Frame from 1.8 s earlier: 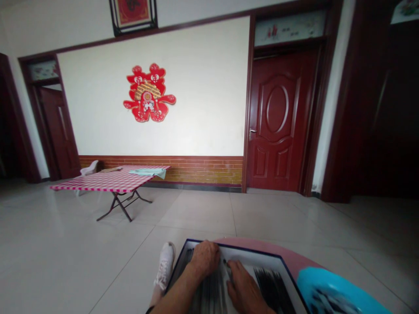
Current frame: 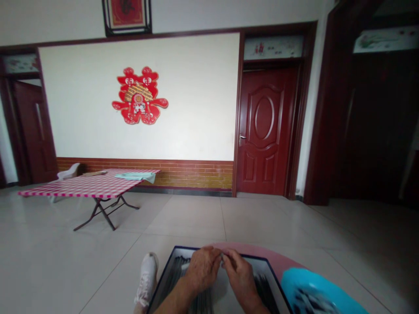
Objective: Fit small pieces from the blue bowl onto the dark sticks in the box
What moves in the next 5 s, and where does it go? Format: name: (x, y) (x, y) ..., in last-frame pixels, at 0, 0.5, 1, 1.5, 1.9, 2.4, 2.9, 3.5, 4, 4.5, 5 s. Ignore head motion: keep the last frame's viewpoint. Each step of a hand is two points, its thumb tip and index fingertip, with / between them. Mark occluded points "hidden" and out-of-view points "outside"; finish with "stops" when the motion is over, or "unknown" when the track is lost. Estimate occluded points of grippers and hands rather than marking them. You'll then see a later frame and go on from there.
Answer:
translucent white pen barrel: (187, 265) (183, 259) (181, 256) (178, 258) (178, 258) (178, 259) (179, 260) (179, 259) (192, 266) (207, 274) (208, 255)
thin dark pen refill: (222, 253) (223, 253) (221, 257) (246, 257) (258, 284) hidden hidden hidden hidden hidden hidden
small black pen piece: hidden hidden hidden hidden hidden outside outside (223, 304) hidden hidden hidden
left hand: (220, 258)/(223, 259) (221, 255)/(220, 259) (217, 260)/(219, 262) (214, 255)/(215, 256) (214, 254)/(214, 257) (213, 256)/(214, 256) (210, 259)/(217, 252) (209, 257)/(218, 247) (214, 249)/(219, 239) (202, 232)/(203, 232) (204, 232)/(204, 233)
right hand: (225, 256)/(221, 253) (232, 249)/(228, 254) (225, 263)/(219, 255) (257, 265)/(249, 263) (267, 296)/(255, 292) outside unknown

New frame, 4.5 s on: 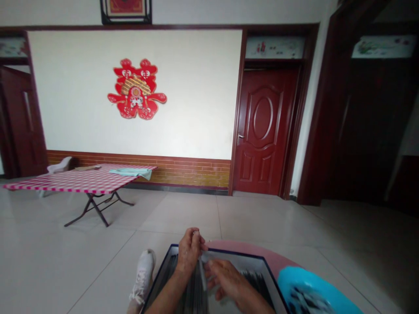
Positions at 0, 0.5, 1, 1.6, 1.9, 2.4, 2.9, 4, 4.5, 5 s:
translucent white pen barrel: (204, 272) (205, 253) (214, 261) (221, 255) (232, 246) (234, 244) (230, 234) (221, 254) (221, 251) (222, 249)
left hand: (199, 230)/(200, 230) (201, 230)/(201, 231) (214, 242)/(214, 253) (222, 253)/(225, 270) (224, 260)/(222, 269) (217, 255)/(219, 254) (222, 260)/(223, 255) (213, 253)/(217, 254) (220, 253)/(220, 261) (224, 250)/(226, 260)
right hand: (210, 259)/(204, 270) (211, 258)/(207, 268) (215, 252)/(208, 257) (221, 246)/(214, 254) (235, 237)/(228, 240) (232, 240)/(225, 243) (223, 244)/(219, 245) (224, 243)/(219, 253) (226, 241)/(225, 253) (227, 238)/(225, 251)

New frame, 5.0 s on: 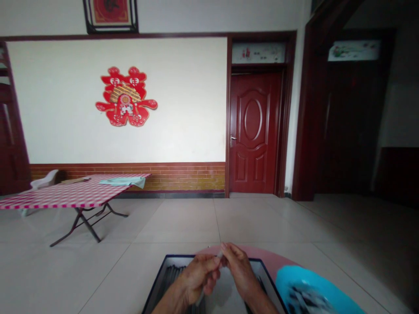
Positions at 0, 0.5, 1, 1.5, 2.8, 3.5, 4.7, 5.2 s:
translucent white pen barrel: (219, 256) (216, 255) (218, 253) (217, 259) (223, 253) (221, 259) (224, 250) (224, 248)
left hand: (220, 257)/(223, 268) (212, 261)/(218, 253) (220, 255)/(222, 266) (215, 263)/(218, 256) unknown
right hand: (223, 244)/(222, 258) (221, 250)/(217, 251) (224, 246)/(219, 251) (222, 250)/(219, 251) (229, 243)/(221, 247) (227, 249)/(223, 253) (228, 243)/(221, 245) (225, 237)/(222, 244)

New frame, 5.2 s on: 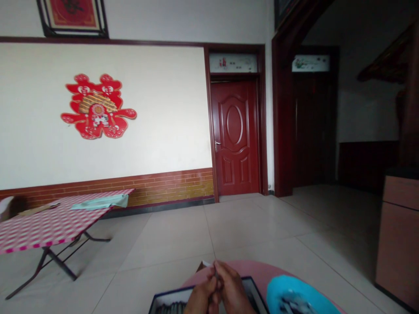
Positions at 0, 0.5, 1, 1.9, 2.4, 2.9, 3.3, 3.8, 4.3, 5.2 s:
translucent white pen barrel: (215, 276) (217, 290) (219, 306) outside hidden hidden hidden hidden hidden hidden
small translucent pen tip: hidden (238, 246) (307, 301) hidden hidden hidden hidden hidden hidden hidden
translucent white pen barrel: hidden hidden hidden hidden hidden hidden (201, 310) (206, 279) outside outside
right hand: (215, 264)/(213, 272) (239, 239)/(236, 239) (309, 307)/outside (222, 301)/(219, 304) outside outside outside (201, 296)/(202, 274) (207, 276)/(205, 284) (208, 281)/(207, 298)

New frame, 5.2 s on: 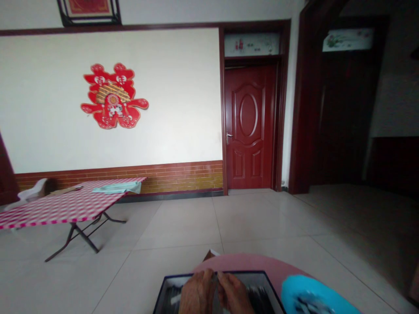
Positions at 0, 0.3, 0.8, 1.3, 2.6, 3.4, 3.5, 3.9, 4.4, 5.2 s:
translucent white pen barrel: (176, 299) (176, 293) (175, 295) (176, 286) (175, 291) stops
left hand: (208, 283)/(213, 275) (207, 279)/(214, 275) (208, 281)/(212, 272) (209, 280)/(214, 279) (209, 285)/(215, 284) (208, 284)/(212, 290) (208, 284)/(212, 289) (208, 286)/(211, 291) (210, 287)/(211, 290) (209, 282)/(212, 286)
right hand: (219, 270)/(218, 287) (218, 272)/(216, 282) (218, 271)/(217, 285) (218, 271)/(216, 287) (217, 274)/(215, 290) (218, 273)/(215, 286) (217, 273)/(216, 290) (217, 274)/(214, 289) (216, 277)/(214, 290) (225, 273)/(222, 278)

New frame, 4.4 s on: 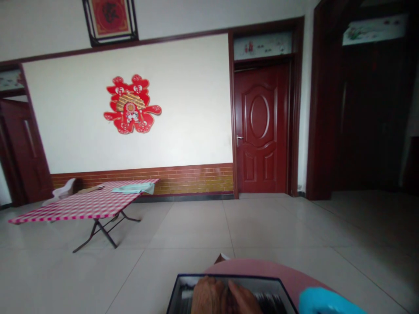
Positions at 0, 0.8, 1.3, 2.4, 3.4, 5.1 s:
translucent white pen barrel: (187, 294) (186, 291) (187, 294) (194, 305) (187, 292) (232, 271)
thin dark pen refill: hidden (229, 285) (228, 275) (233, 285) (262, 294) hidden
left hand: (222, 290)/(222, 294) (220, 284)/(223, 289) (216, 277)/(225, 265) (229, 293)/(234, 292) (224, 290)/(226, 290) (222, 269)/(226, 266)
right hand: (227, 280)/(226, 294) (236, 277)/(234, 283) (235, 284)/(230, 284) (235, 288)/(232, 290) (277, 306)/(272, 308) (244, 266)/(241, 268)

